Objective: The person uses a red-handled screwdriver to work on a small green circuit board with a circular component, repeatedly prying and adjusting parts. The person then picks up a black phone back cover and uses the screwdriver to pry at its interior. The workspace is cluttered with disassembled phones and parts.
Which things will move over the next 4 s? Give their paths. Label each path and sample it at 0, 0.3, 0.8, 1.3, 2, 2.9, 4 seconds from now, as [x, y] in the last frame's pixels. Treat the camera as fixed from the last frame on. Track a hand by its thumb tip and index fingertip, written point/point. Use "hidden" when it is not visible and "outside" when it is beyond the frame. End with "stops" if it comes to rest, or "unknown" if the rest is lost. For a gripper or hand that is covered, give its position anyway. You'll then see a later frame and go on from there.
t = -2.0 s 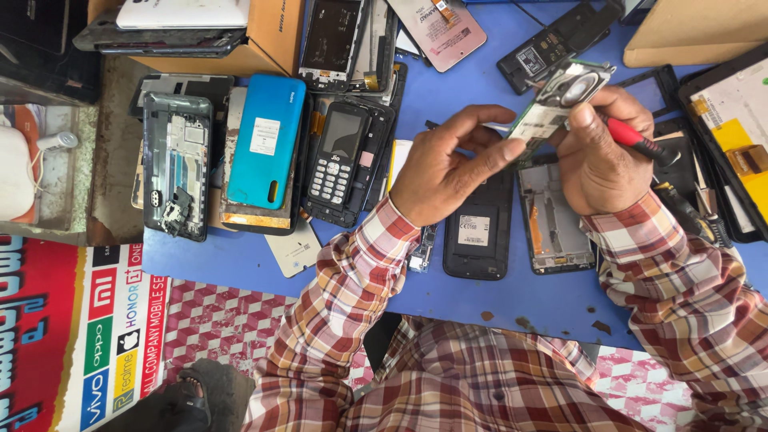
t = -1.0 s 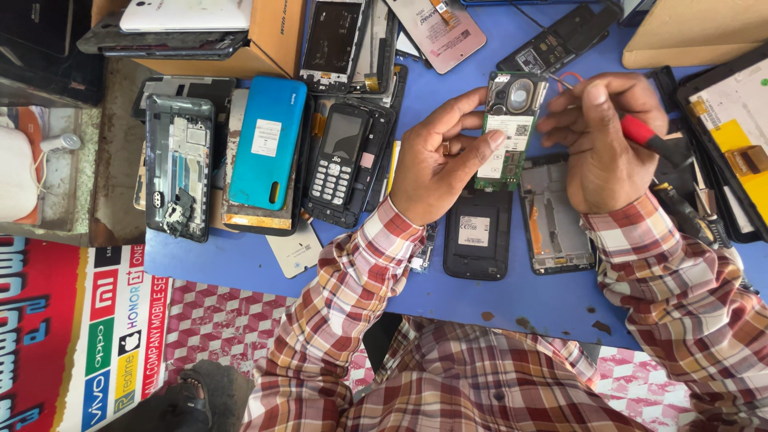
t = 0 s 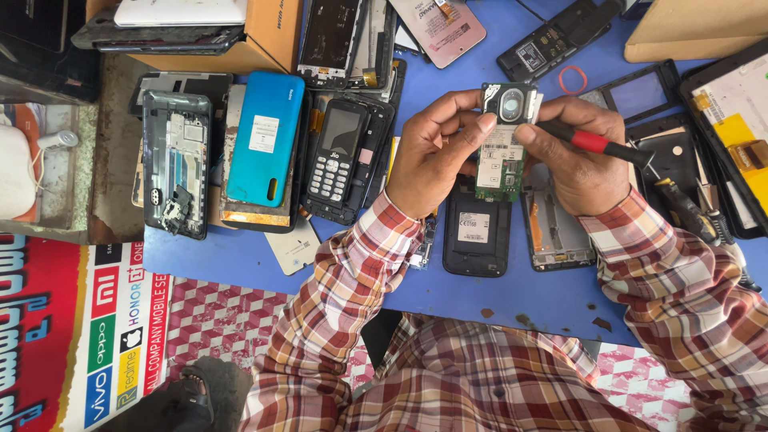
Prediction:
left hand: [487, 121]/[498, 98] [484, 123]/[495, 99] [486, 121]/[490, 107] [483, 118]/[492, 85] [480, 112]/[496, 99] [474, 109]/[491, 83] [479, 112]/[492, 86]

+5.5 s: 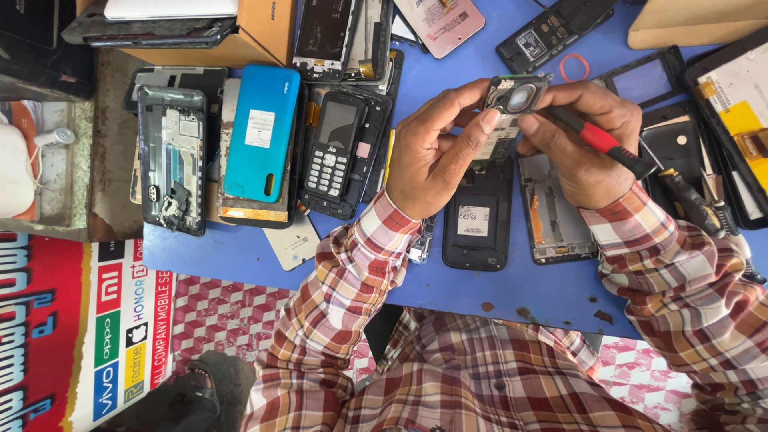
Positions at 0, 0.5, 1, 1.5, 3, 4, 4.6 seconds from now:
green phone circuit board with speaker: [505, 121] [506, 122] [495, 130] [498, 131] [495, 136] [496, 127] [492, 134]
left hand: [490, 117]/[495, 79] [492, 121]/[489, 66] [486, 114]/[489, 89] [480, 103]/[491, 79] [490, 115]/[480, 60] [492, 118]/[468, 50] [490, 121]/[475, 61]
right hand: [527, 121]/[532, 104] [529, 119]/[535, 106] [519, 128]/[522, 113] [524, 122]/[519, 114] [518, 130]/[513, 119] [519, 123]/[517, 117] [514, 132]/[514, 123]

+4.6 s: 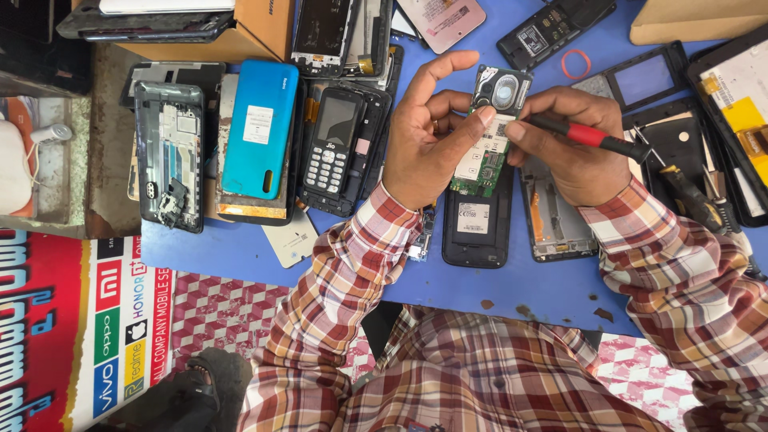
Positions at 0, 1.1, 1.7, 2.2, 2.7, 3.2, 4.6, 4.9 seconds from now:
red-handled screwdriver: [577, 132] [581, 127] [577, 134] [575, 134] [575, 136] [575, 137] [566, 150] [571, 145]
left hand: [488, 118]/[472, 58] [484, 106]/[491, 73] [482, 111]/[486, 87] [488, 115]/[487, 95] [488, 117]/[486, 93] [481, 117]/[479, 68] [467, 90]/[490, 58] [465, 100]/[479, 55]
right hand: [512, 129]/[512, 120] [517, 125]/[519, 112] [515, 128]/[516, 117] [515, 129]/[516, 113] [514, 129]/[515, 115] [514, 132]/[516, 115] [512, 131]/[514, 100] [517, 130]/[522, 109]

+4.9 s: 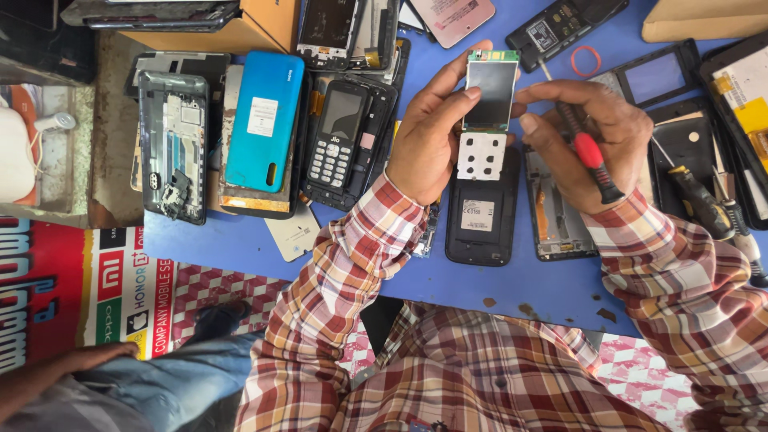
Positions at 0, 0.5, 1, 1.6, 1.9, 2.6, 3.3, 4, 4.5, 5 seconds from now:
green phone circuit board with speaker: [488, 115] [485, 113] [475, 120] [491, 118] [496, 113] [494, 112] [512, 123] [506, 132] stops
red-handled screwdriver: [583, 142] [586, 122] [569, 139] [570, 141] [567, 146] [597, 116] stops
left hand: [475, 93]/[490, 47] [471, 87]/[487, 46] [452, 83]/[489, 49] [481, 88]/[494, 49] [489, 103]/[471, 41] [475, 106]/[504, 61] [511, 117]/[493, 57] [503, 111]/[506, 100] [498, 110]/[510, 84] [492, 109]/[501, 92]
right hand: [528, 124]/[533, 103] [529, 106]/[538, 85] [520, 129]/[511, 120] [515, 134]/[511, 114] [510, 136]/[518, 113] [538, 96]/[553, 81] [550, 94]/[547, 90] [539, 101]/[540, 97] stops

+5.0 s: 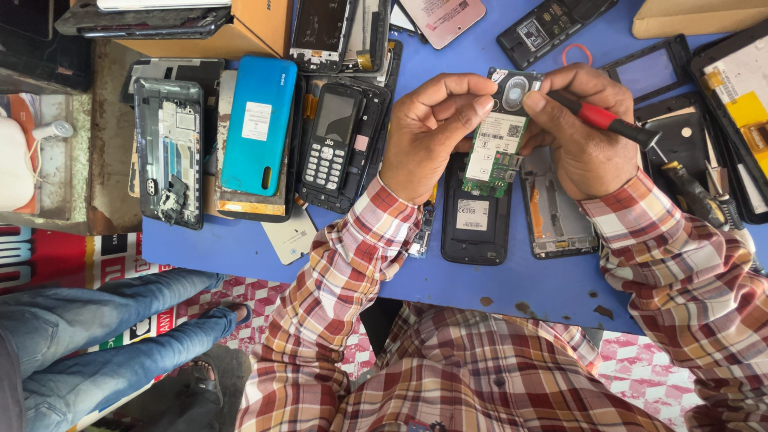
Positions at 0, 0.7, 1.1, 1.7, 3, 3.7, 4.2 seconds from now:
left hand: [483, 108]/[491, 91] [485, 108]/[466, 91] [474, 99]/[473, 80] [483, 104]/[480, 66] [480, 107]/[477, 56] [499, 123]/[502, 71] [497, 123]/[501, 70]
right hand: [533, 99]/[537, 95] [526, 107]/[530, 101] [534, 101]/[533, 92] [539, 97]/[530, 91] [530, 109]/[523, 93] [526, 111]/[530, 90] [524, 116]/[527, 88]

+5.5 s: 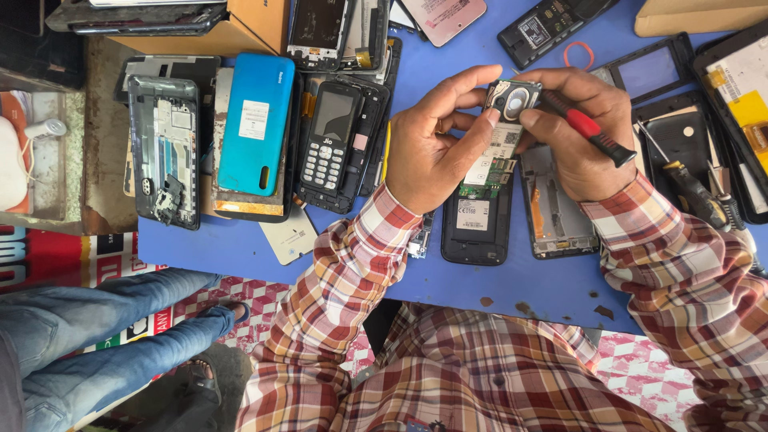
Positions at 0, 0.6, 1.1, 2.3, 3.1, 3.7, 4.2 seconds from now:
green phone circuit board with speaker: [499, 138] [480, 108] [469, 93] [476, 95] [485, 98] [486, 99] [482, 94]
red-handled screwdriver: [577, 118] [569, 124] [568, 129] [570, 128] [557, 139] [559, 143] [552, 142]
left hand: [493, 116]/[494, 66] [459, 90]/[445, 45] [441, 81]/[424, 35] [448, 86]/[431, 39] [471, 97]/[453, 53] [471, 97]/[453, 52] [464, 92]/[443, 48]
right hand: [529, 113]/[519, 83] [520, 118]/[508, 101] [513, 123]/[512, 113] [517, 121]/[508, 114] [497, 135]/[511, 118] [518, 126]/[516, 113] [496, 140]/[507, 107]

